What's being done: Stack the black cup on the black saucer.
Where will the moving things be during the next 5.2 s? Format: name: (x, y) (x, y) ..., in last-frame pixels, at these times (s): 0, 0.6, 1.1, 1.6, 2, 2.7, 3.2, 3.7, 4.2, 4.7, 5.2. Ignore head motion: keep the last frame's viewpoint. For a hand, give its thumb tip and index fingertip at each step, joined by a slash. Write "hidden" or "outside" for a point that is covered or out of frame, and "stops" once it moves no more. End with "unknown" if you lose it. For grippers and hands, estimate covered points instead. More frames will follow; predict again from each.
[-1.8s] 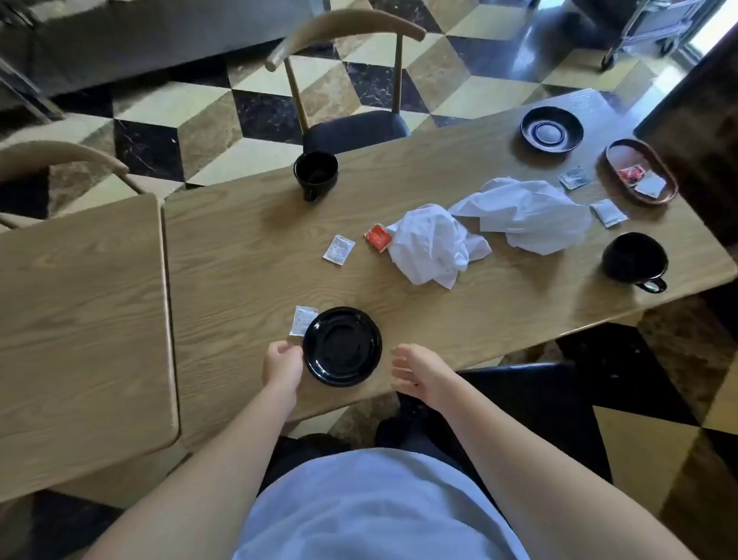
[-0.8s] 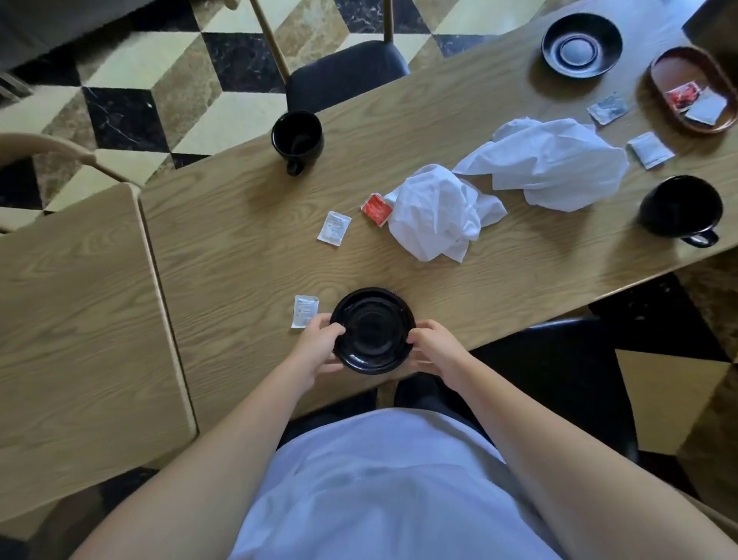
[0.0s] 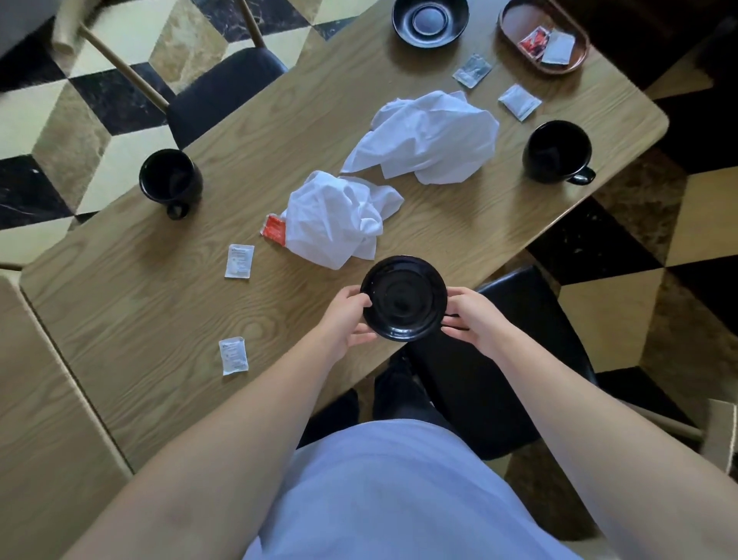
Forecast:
matte black saucer: (430, 18) (430, 18) (430, 18) (430, 18) (430, 18) (379, 37) (287, 88) (269, 107) stops
left hand: (366, 306)/(366, 291) (366, 298)/(363, 286) (376, 195)/(378, 183) (384, 61)/(388, 47) (388, 44)/(383, 29) (344, 69)/(353, 46) (263, 125)/(266, 104) (245, 139)/(245, 125) (237, 139)/(226, 125) (354, 170)/(358, 156) (521, 154)/(515, 142)
right hand: (450, 315)/(438, 292) (442, 305)/(436, 291) (456, 206)/(454, 200) (436, 70)/(440, 52) (455, 35)/(469, 27) (412, 56)/(410, 31) (329, 98)/(316, 76) (311, 112)/(298, 94) (308, 103)/(312, 85) (398, 156)/(399, 147) (550, 190)/(550, 194)

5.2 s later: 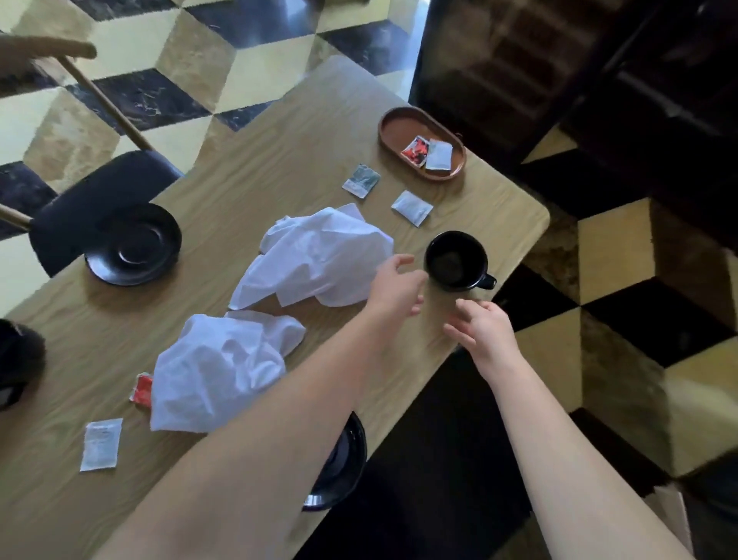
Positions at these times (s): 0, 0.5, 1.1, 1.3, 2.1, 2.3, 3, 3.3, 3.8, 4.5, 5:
black cup: (455, 261) (454, 261) (435, 301) (390, 373) (312, 450) (313, 445) (323, 440) (321, 439) (334, 442) stops
black cup: (16, 358) (16, 358) (16, 358) (16, 358) (16, 358) (16, 358) (16, 358) (16, 358) (16, 358) (10, 349) (20, 340)
left hand: (420, 277)/(413, 261) (441, 278)/(441, 264) (417, 327)/(411, 294) (369, 401)/(359, 377) (296, 513)/(295, 469) (294, 503)/(290, 460) (305, 486)/(296, 454) (303, 484)/(291, 457) (132, 465)/(131, 468) outside (4, 373)/outside
right hand: (458, 302)/(461, 302) (467, 282)/(490, 272) (450, 327)/(448, 312) (417, 397)/(407, 385) (338, 460)/(332, 448) (337, 453)/(334, 448) (337, 450)/(338, 444) (334, 454)/(337, 444) (238, 403)/(252, 393) (4, 328)/(25, 307) (45, 328)/(29, 325)

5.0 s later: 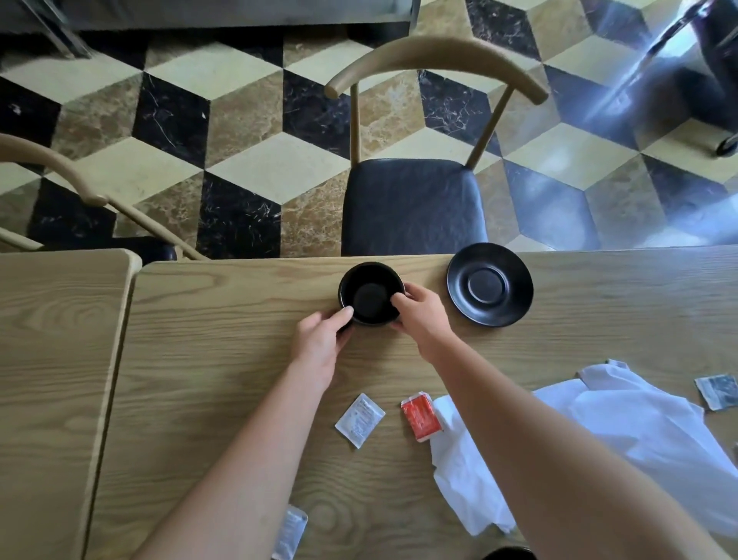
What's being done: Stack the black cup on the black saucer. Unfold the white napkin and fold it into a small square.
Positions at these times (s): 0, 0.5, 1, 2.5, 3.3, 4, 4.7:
black cup: (371, 294) (492, 284) (506, 275) (498, 281) stops
white cloth napkin: (469, 473) (469, 473) (469, 473) (469, 473) (500, 464) outside outside
left hand: (354, 315)/(348, 315) (471, 284)/(450, 276) (491, 270)/(472, 268) (516, 379)/(512, 373) (541, 478)/(532, 489) outside/(610, 553) outside
right hand: (395, 302)/(383, 287) (505, 307)/(498, 294) (518, 293)/(517, 286) (548, 369)/(559, 353) (543, 499)/(549, 477) outside outside

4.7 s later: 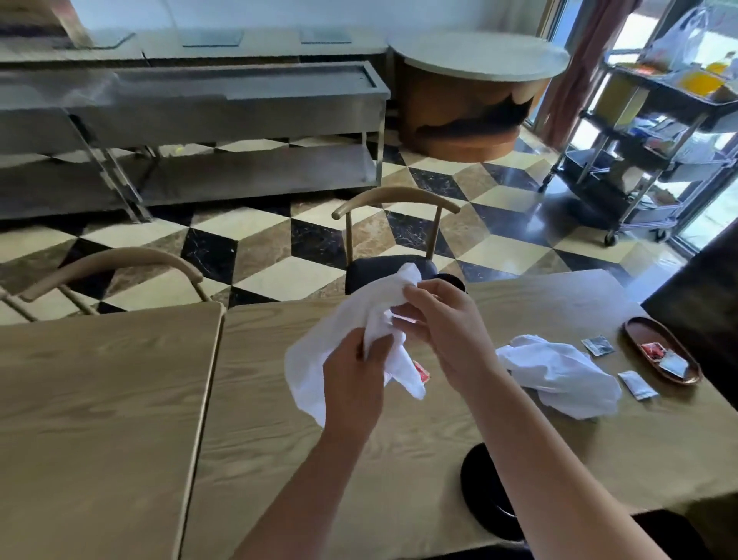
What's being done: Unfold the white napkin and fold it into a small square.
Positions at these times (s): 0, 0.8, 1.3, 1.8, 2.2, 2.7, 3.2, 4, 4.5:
white cloth napkin: (346, 341) (276, 396) (313, 370) (282, 239) (297, 344) (315, 424) (310, 397) (314, 388) (315, 391)
left hand: (386, 336)/(385, 363) (242, 358)/(232, 358) (211, 334)/(202, 346) (161, 185)/(170, 187) (194, 397)/(212, 386) (225, 529)/(231, 542) (221, 398)/(222, 399) (230, 355)/(226, 360) (230, 361)/(224, 364)
right hand: (406, 289)/(401, 295) (359, 323)/(332, 319) (380, 268)/(366, 264) (383, 186)/(376, 181) (395, 374)/(383, 373) (414, 498)/(416, 508) (395, 374)/(392, 381) (383, 336)/(380, 341) (383, 334)/(387, 340)

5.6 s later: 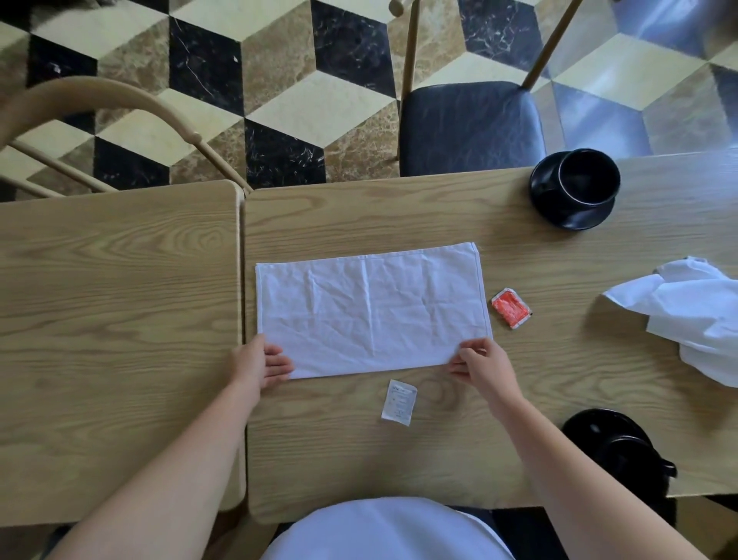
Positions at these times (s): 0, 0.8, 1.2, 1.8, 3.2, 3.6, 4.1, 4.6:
white cloth napkin: (371, 312) (370, 312) (370, 312) (336, 280) (364, 385) (348, 361) (350, 315) (354, 308)
left hand: (269, 340)/(280, 355) (478, 343)/(473, 357) (481, 346)/(488, 353) (372, 294)/(371, 288) (328, 489)/(323, 489) (286, 427)/(299, 420) (286, 290)/(280, 310) (297, 271)/(292, 284)
right hand: (468, 357)/(461, 350) (462, 253)/(458, 239) (445, 263)/(452, 256) (384, 169)/(380, 171) (434, 471)/(434, 469) (429, 411)/(416, 405) (397, 269)/(398, 276) (397, 258)/(405, 270)

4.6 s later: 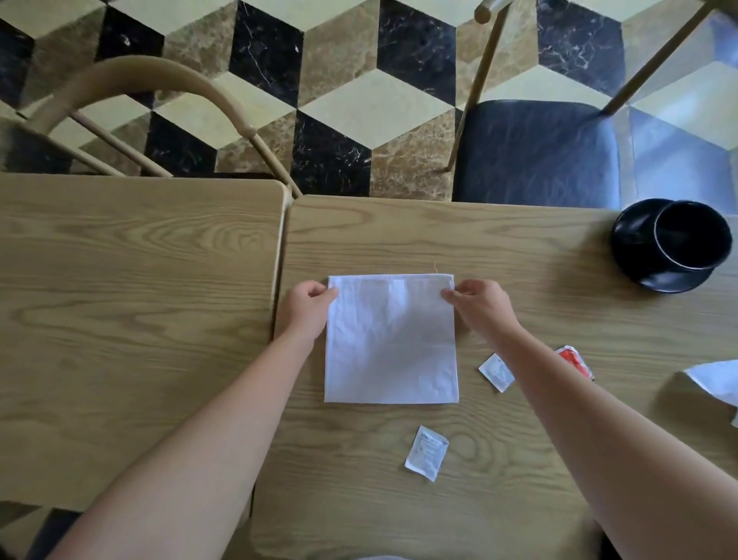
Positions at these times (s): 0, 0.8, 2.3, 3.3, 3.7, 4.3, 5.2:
white cloth napkin: (391, 339) (391, 336) (391, 368) (385, 428) (388, 415) stops
left hand: (336, 290)/(328, 302) (371, 390)/(374, 396) (335, 403)/(324, 407) (316, 428)/(321, 426) (327, 395)/(323, 406) (328, 384)/(315, 408) (339, 416)/(337, 420)
right hand: (446, 292)/(452, 307) (390, 403)/(382, 403) (450, 415)/(452, 430) (445, 457)/(445, 450) (452, 412)/(460, 431) (459, 407)/(458, 411) (436, 441)/(429, 447)

